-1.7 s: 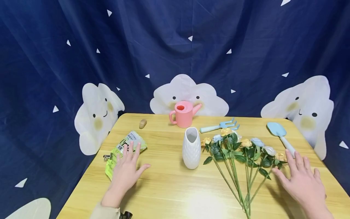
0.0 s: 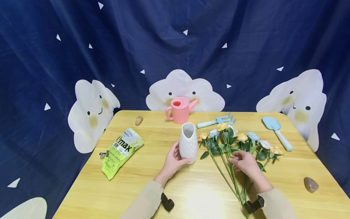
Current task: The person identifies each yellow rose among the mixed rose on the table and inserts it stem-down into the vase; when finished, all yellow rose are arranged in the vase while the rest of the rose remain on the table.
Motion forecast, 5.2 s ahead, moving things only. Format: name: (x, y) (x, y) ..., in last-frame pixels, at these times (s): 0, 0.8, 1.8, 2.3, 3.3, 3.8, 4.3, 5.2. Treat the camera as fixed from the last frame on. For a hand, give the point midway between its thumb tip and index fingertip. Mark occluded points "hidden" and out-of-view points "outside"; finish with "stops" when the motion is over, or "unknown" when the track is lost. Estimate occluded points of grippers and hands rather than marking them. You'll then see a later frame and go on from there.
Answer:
yellow rose: (222, 128) (224, 110) (209, 44) (187, 68) (166, 94) (187, 123) stops
right hand: (230, 157) (229, 145) (203, 96) (188, 111) (183, 125) (194, 130) (225, 137) (261, 165)

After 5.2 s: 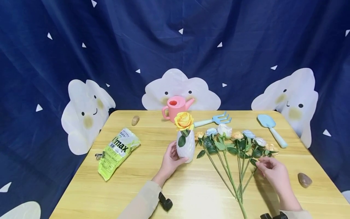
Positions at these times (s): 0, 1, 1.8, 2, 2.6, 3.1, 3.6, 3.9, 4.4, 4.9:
yellow rose: (270, 148) (270, 147) (266, 113) (257, 101) (234, 70) (229, 55) (206, 78) (199, 89) (184, 108) (184, 108)
right hand: (257, 163) (257, 167) (254, 140) (243, 128) (217, 101) (207, 90) (194, 110) (191, 118) (191, 125) (205, 134)

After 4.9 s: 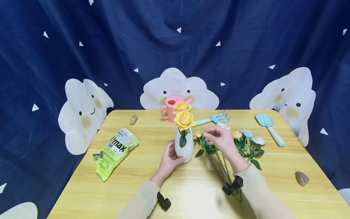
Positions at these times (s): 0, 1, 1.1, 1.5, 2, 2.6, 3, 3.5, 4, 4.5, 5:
yellow rose: (198, 134) (198, 135) (198, 135) (199, 134) (207, 118) (224, 73) (228, 51) (221, 52) (215, 72) (215, 86) (210, 92)
right hand: (203, 133) (208, 158) (207, 160) (206, 162) (211, 148) (210, 111) (205, 93) (200, 93) (196, 107) (194, 115) (192, 122)

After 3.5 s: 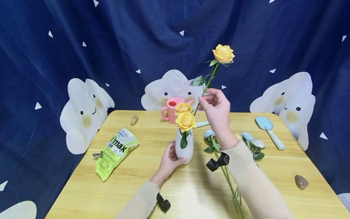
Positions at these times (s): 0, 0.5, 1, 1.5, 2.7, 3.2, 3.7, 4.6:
yellow rose: (223, 55) (216, 74) (217, 88) (212, 94) (199, 107) stops
yellow rose: (236, 137) (236, 137) (236, 137) (236, 137) (236, 137) (236, 137) (236, 138) (243, 122)
right hand: (201, 95) (197, 108) (196, 117) (193, 123) (232, 147) (240, 155) (237, 159) (238, 147)

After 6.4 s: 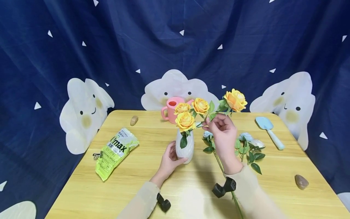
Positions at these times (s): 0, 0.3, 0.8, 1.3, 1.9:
yellow rose: (235, 100) (228, 106) (212, 111) (206, 114) (207, 114)
right hand: (209, 119) (204, 124) (201, 127) (202, 132) (225, 137)

